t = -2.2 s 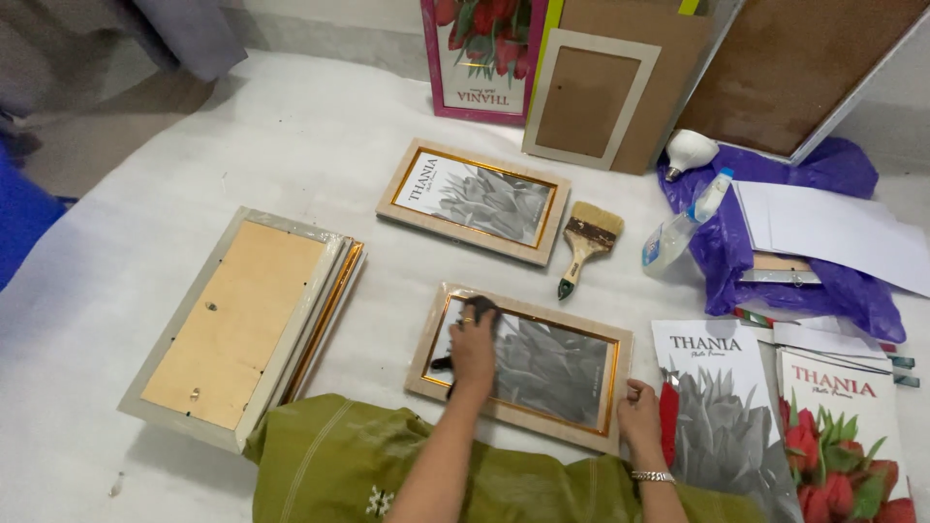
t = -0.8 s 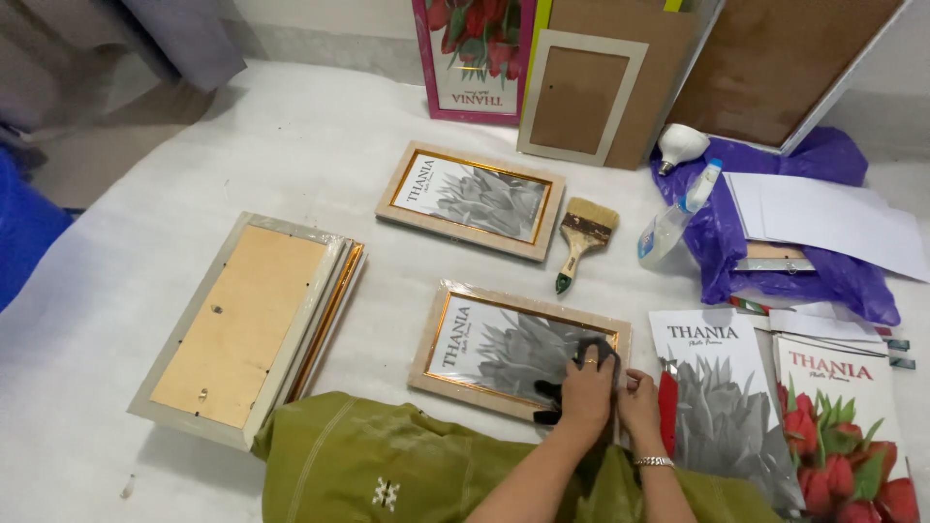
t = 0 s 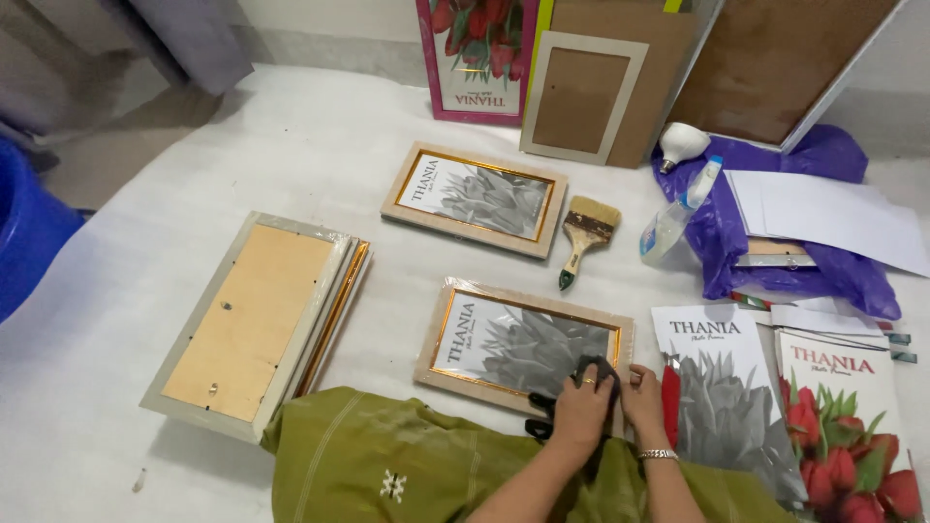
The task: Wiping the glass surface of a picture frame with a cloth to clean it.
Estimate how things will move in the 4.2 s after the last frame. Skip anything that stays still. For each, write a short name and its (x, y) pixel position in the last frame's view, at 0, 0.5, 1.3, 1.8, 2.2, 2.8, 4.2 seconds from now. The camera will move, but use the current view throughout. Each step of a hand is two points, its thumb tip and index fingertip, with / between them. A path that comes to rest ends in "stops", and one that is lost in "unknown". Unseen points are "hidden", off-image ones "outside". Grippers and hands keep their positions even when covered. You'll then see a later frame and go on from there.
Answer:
black cloth: (593, 372) (482, 353) (485, 362) (577, 392) (598, 320) (590, 320) (543, 307)
left hand: (604, 392)/(605, 376) (489, 354)/(476, 348) (492, 358)/(477, 351) (579, 408)/(582, 401) (602, 336)/(610, 329) (592, 335)/(598, 328) (544, 327)/(556, 311)

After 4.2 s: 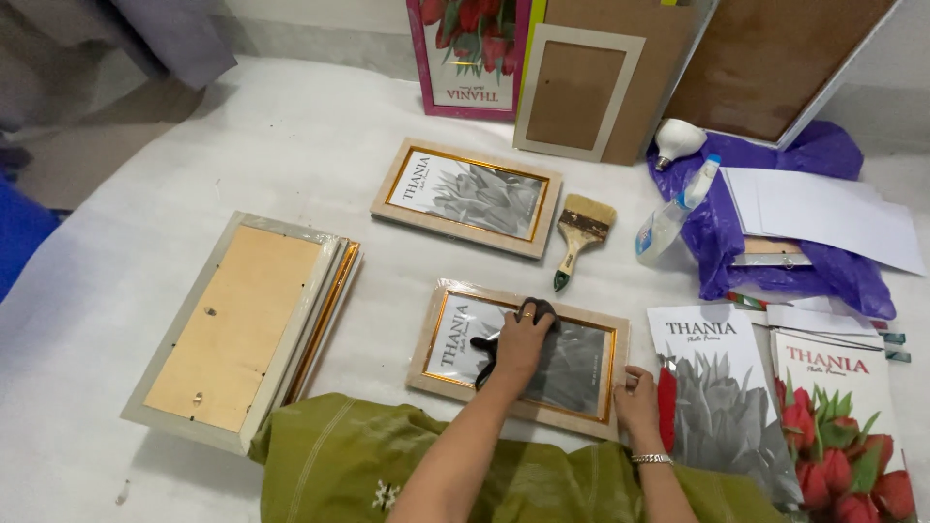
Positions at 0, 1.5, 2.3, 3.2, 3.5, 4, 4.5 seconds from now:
black cloth: (535, 312) (472, 330) (446, 356) (450, 331) (468, 285) (624, 325) (453, 288)
left hand: (536, 332)/(548, 316) (462, 350)/(477, 333) (446, 378)/(455, 362) (434, 354)/(453, 327) (469, 310)/(477, 284) (630, 348)/(637, 339) (459, 309)/(460, 284)

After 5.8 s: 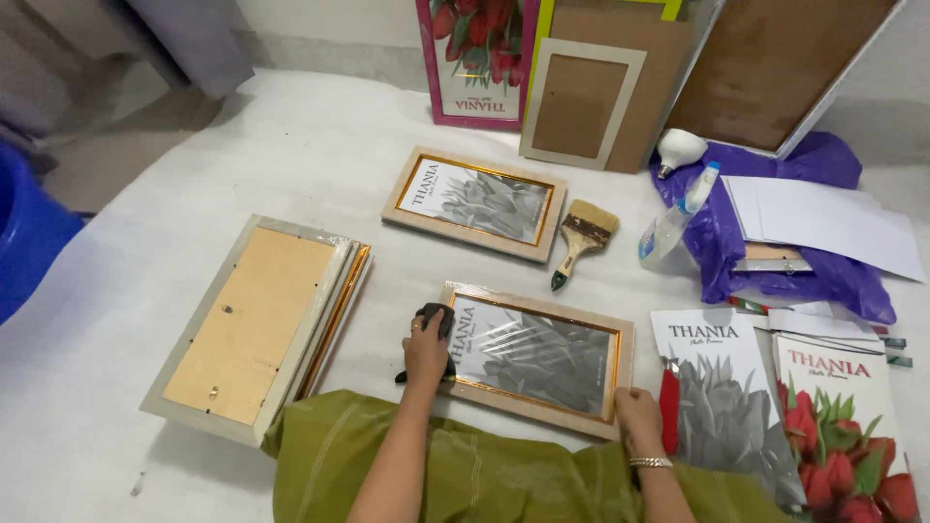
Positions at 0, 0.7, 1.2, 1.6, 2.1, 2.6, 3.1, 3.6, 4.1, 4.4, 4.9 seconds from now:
black cloth: (434, 318) (440, 299) (422, 362) (445, 295) (507, 387) (482, 383) (625, 380) (626, 392) (631, 344) (627, 379) (501, 286)
left hand: (439, 341)/(441, 314) (438, 317)/(445, 289) (426, 380)/(431, 361) (442, 315)/(449, 291) (507, 411)/(516, 397) (479, 401)/(484, 384) (622, 401)/(639, 384) (622, 418)/(632, 400) (626, 361)/(635, 347) (623, 401)/(637, 380) (505, 306)/(506, 285)
right hand: (620, 391)/(617, 400) (636, 375)/(626, 377) (639, 373)/(633, 374) (637, 376)/(626, 378) (635, 377)/(619, 393) (645, 370)/(633, 375) (670, 372)/(631, 364) (693, 380)/(628, 378) (693, 379)/(626, 376) (688, 378)/(625, 363) (681, 377)/(619, 374)

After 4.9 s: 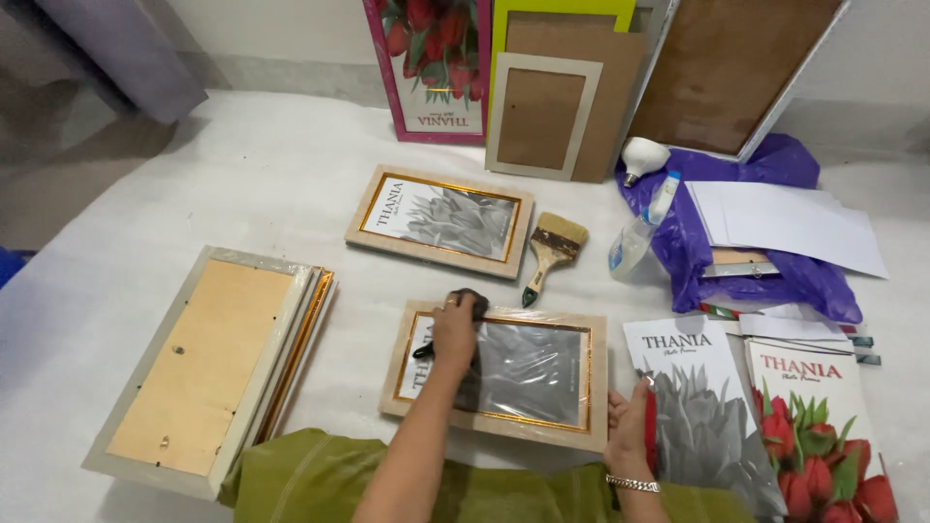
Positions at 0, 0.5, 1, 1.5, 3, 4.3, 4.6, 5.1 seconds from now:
black cloth: (468, 304) (516, 306) (450, 307) (596, 321) (417, 296) (423, 397) (561, 413) (474, 400)
left hand: (472, 323)/(472, 303) (513, 319)/(520, 309) (456, 299)/(453, 304) (602, 340)/(606, 331) (416, 310)/(426, 295) (416, 419)/(428, 392) (562, 439)/(572, 414) (482, 419)/(483, 402)

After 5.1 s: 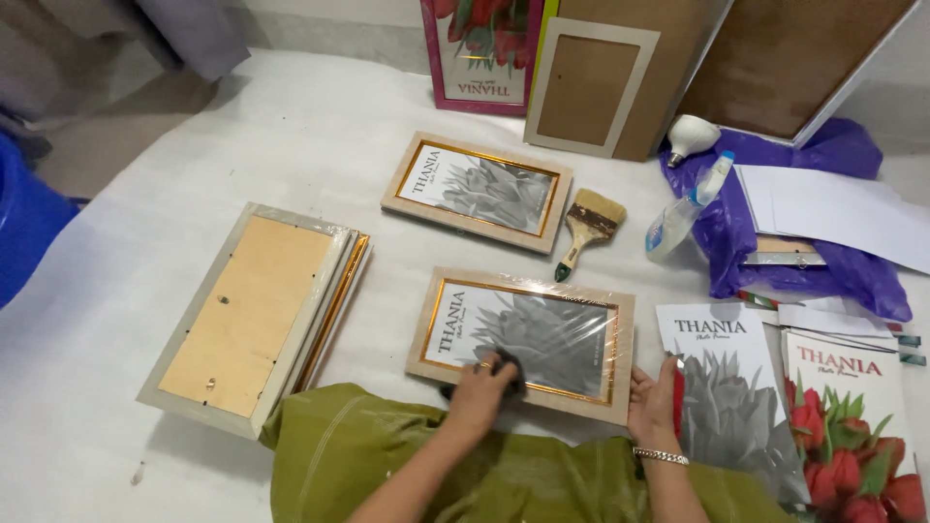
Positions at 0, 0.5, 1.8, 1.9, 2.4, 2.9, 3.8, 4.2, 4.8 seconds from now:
black cloth: (503, 370) (521, 371) (437, 277) (434, 288) (422, 356) (445, 271) (537, 305) (518, 318) (445, 342)
left hand: (509, 389)/(512, 373) (521, 395)/(529, 374) (432, 288)/(441, 269) (428, 302)/(437, 281) (423, 377)/(426, 351) (441, 287)/(453, 263) (533, 321)/(554, 305) (532, 314)/(521, 314) (446, 354)/(455, 337)

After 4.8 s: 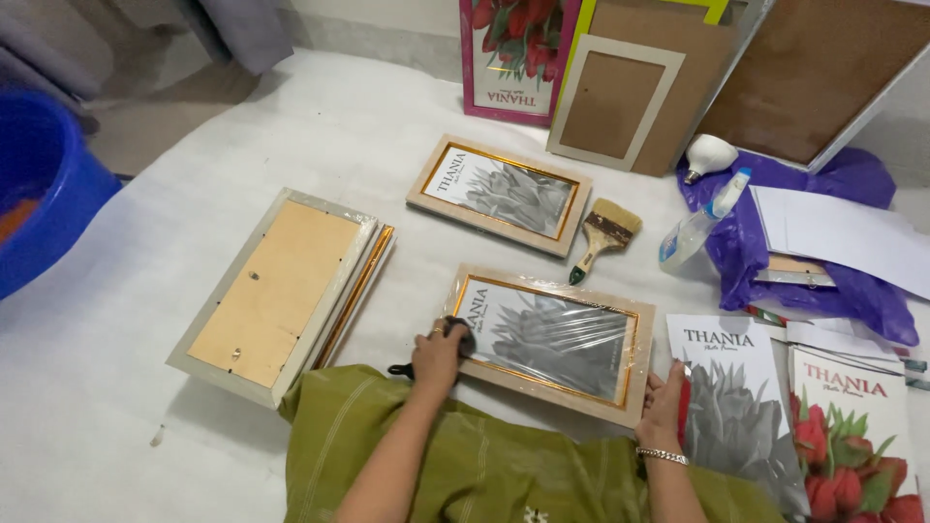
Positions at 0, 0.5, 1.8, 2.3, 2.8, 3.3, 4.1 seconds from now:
black cloth: (456, 336) (609, 388) (501, 307) (513, 287) (548, 288) (633, 358) (456, 327)
left hand: (457, 347)/(467, 332) (612, 409)/(620, 394) (508, 329)/(507, 298) (510, 305)/(522, 280) (557, 306)/(556, 279) (619, 384)/(641, 365) (451, 345)/(464, 326)

